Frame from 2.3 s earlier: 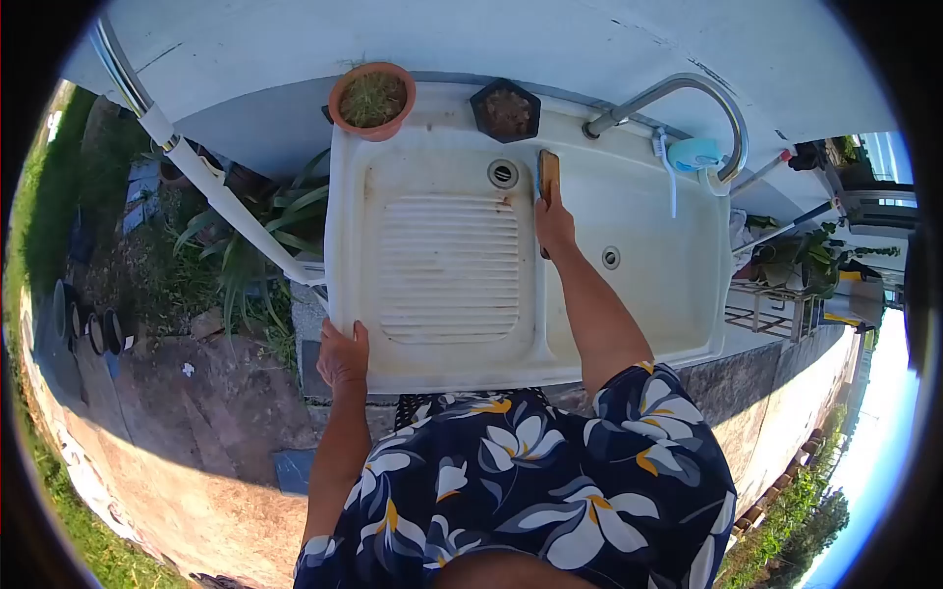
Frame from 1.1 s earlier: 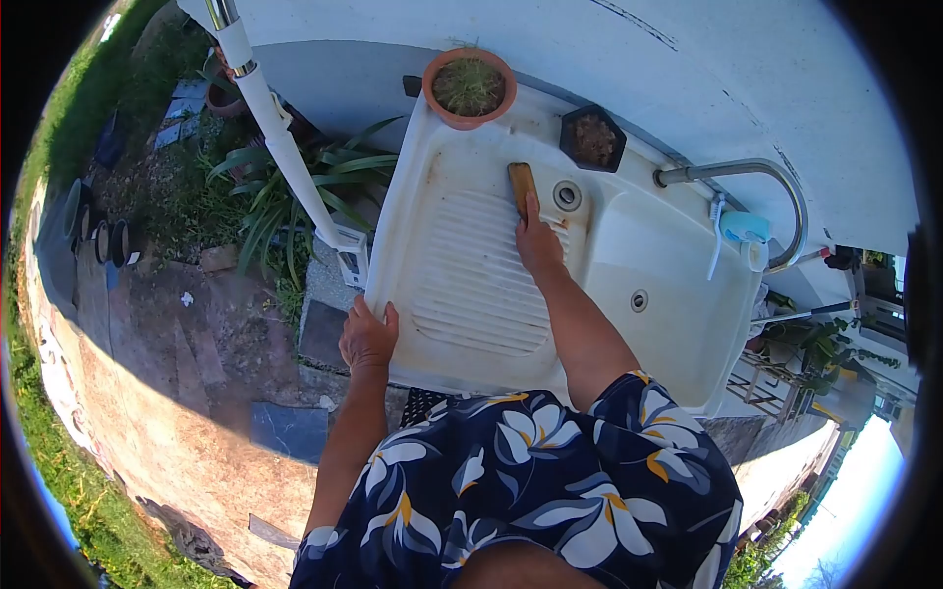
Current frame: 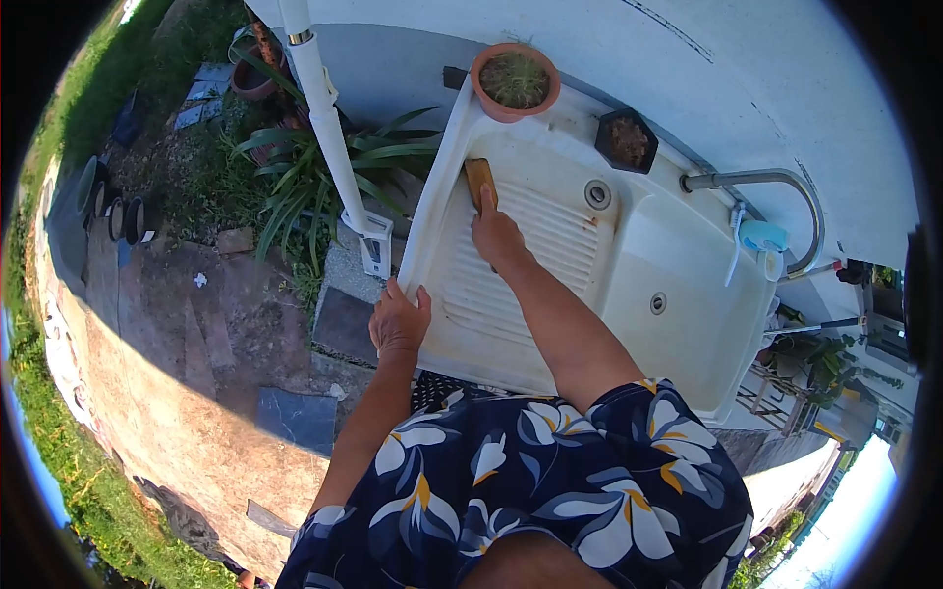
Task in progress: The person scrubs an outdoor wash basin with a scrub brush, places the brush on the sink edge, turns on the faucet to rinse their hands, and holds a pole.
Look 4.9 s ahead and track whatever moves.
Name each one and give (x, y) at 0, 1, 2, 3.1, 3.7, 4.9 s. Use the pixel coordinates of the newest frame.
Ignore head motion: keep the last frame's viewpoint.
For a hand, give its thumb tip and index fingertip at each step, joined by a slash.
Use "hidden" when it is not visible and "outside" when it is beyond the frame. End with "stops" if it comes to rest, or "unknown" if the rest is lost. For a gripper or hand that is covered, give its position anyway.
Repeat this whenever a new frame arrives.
wooden scrub brush: (483, 200) (503, 308) (593, 266) (607, 228) (629, 241) (510, 204)
right hand: (478, 219)/(489, 189) (515, 335)/(504, 304) (591, 288)/(603, 261) (619, 243)/(608, 221) (637, 257)/(630, 233) (503, 222)/(518, 200)

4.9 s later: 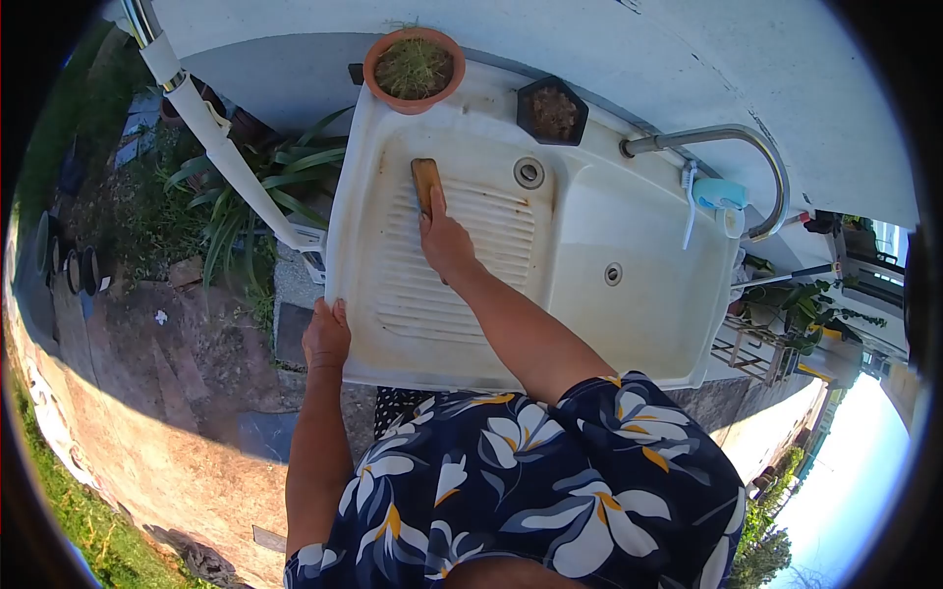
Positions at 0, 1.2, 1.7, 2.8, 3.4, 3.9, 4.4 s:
wooden scrub brush: (430, 200) (499, 184) (396, 210) (484, 359) (484, 348) (543, 283) (515, 354)
left hand: (339, 303)/(326, 308) (342, 302)/(331, 307) (343, 301)/(331, 307) (328, 295)/(326, 296) (318, 295)/(315, 295) (320, 292)/(313, 294) (326, 295)/(323, 300)
right hand: (425, 220)/(440, 193) (490, 198)/(511, 174) (390, 228)/(406, 196) (504, 375)/(482, 352) (500, 370)/(488, 340) (535, 302)/(551, 277) (504, 381)/(525, 356)

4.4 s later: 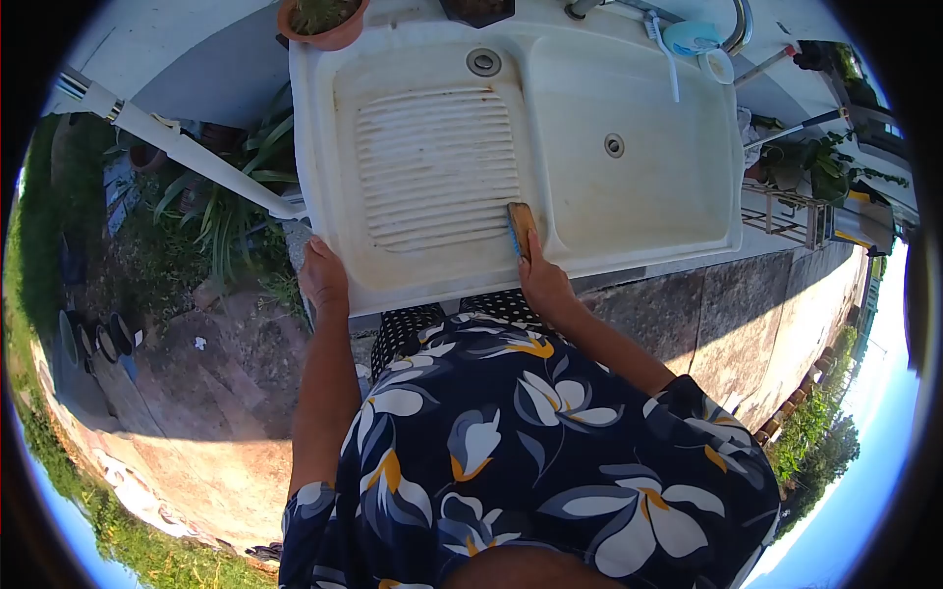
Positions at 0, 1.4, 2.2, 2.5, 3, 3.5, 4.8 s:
wooden scrub brush: (525, 239) (492, 226) (491, 209) (455, 212) (490, 198) (503, 187) (498, 130)
left hand: (316, 237)/(319, 245) (464, 257)/(469, 217) (473, 229)/(489, 207) (440, 235)/(457, 209) (473, 220)/(487, 195) (483, 210)/(505, 189) (485, 153)/(497, 128)
right hand: (521, 269)/(537, 239) (470, 242)/(505, 225) (564, 227)/(566, 225) (566, 227)/(566, 232) stops

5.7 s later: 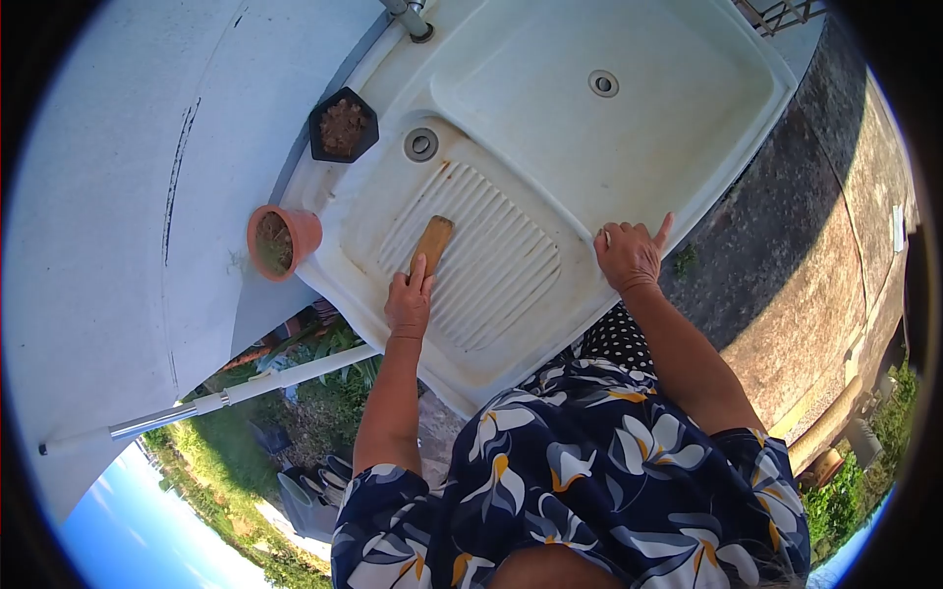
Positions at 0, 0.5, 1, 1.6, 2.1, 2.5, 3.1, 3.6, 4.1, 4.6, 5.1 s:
wooden scrub brush: (426, 255) (440, 214) (446, 189) (438, 180) (436, 179) (428, 231) (461, 171) (573, 291) (470, 205) (478, 186) (437, 158)
left hand: (431, 280)/(423, 255) (445, 241)/(436, 215) (452, 215)/(444, 188) (443, 207)/(431, 183) (443, 206)/(432, 182) (435, 259)/(426, 233) (477, 189)/(458, 168) (572, 321)/(564, 289) (471, 236)/(465, 204) (489, 205)/(467, 182) (454, 161)/(432, 146)

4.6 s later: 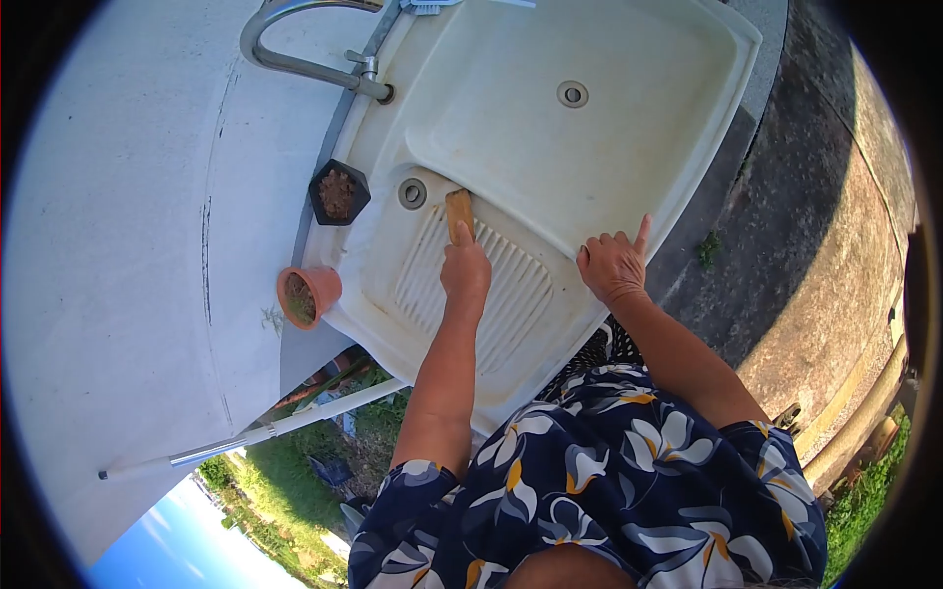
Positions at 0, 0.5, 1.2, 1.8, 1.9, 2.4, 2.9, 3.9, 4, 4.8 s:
wooden scrub brush: (461, 225) (424, 206) (469, 238) (386, 312) (383, 308) (440, 212) (415, 256) (425, 246) (420, 242) (410, 309)
left hand: (473, 242)/(452, 223) (438, 206)/(418, 195) (492, 255)/(467, 239) (399, 312)/(380, 310) (398, 306)/(379, 304) (460, 224)/(437, 210) (434, 257)/(412, 252) (427, 265)/(430, 238) (424, 261)/(427, 234) (418, 307)/(408, 307)

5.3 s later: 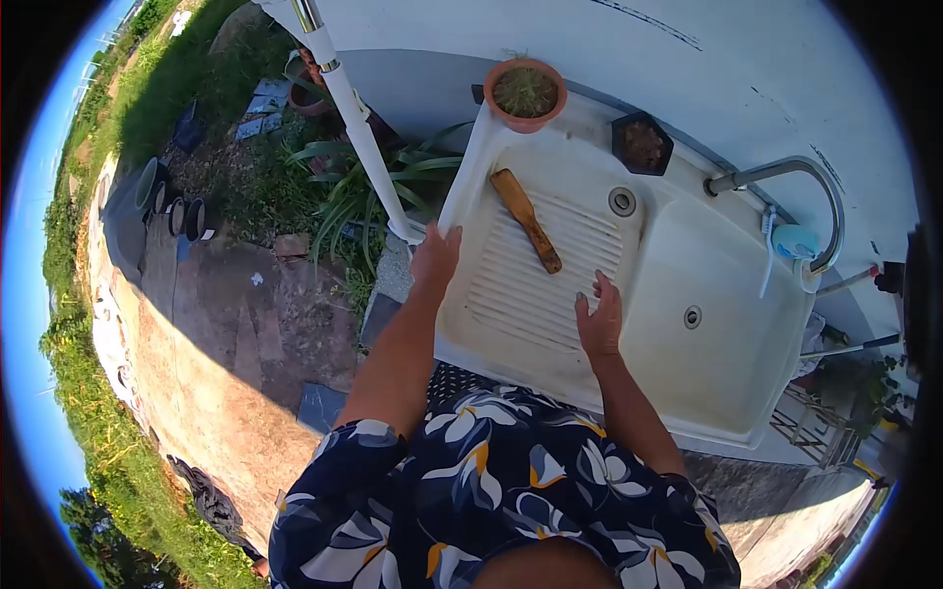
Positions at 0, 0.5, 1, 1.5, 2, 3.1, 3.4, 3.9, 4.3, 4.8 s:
wooden scrub brush: (525, 218) (513, 210) (531, 168) (511, 219) (576, 178) (500, 310) (509, 281) (568, 294) (561, 219) (583, 265)
right hand: (580, 298)/(599, 272) (519, 235)/(511, 207) (544, 182)/(527, 163) (533, 234)/(510, 218) (584, 201)/(577, 174) (519, 333)/(499, 309) (522, 308)/(508, 281) (572, 325)/(569, 291) (554, 249)/(557, 218) (578, 294)/(584, 261)

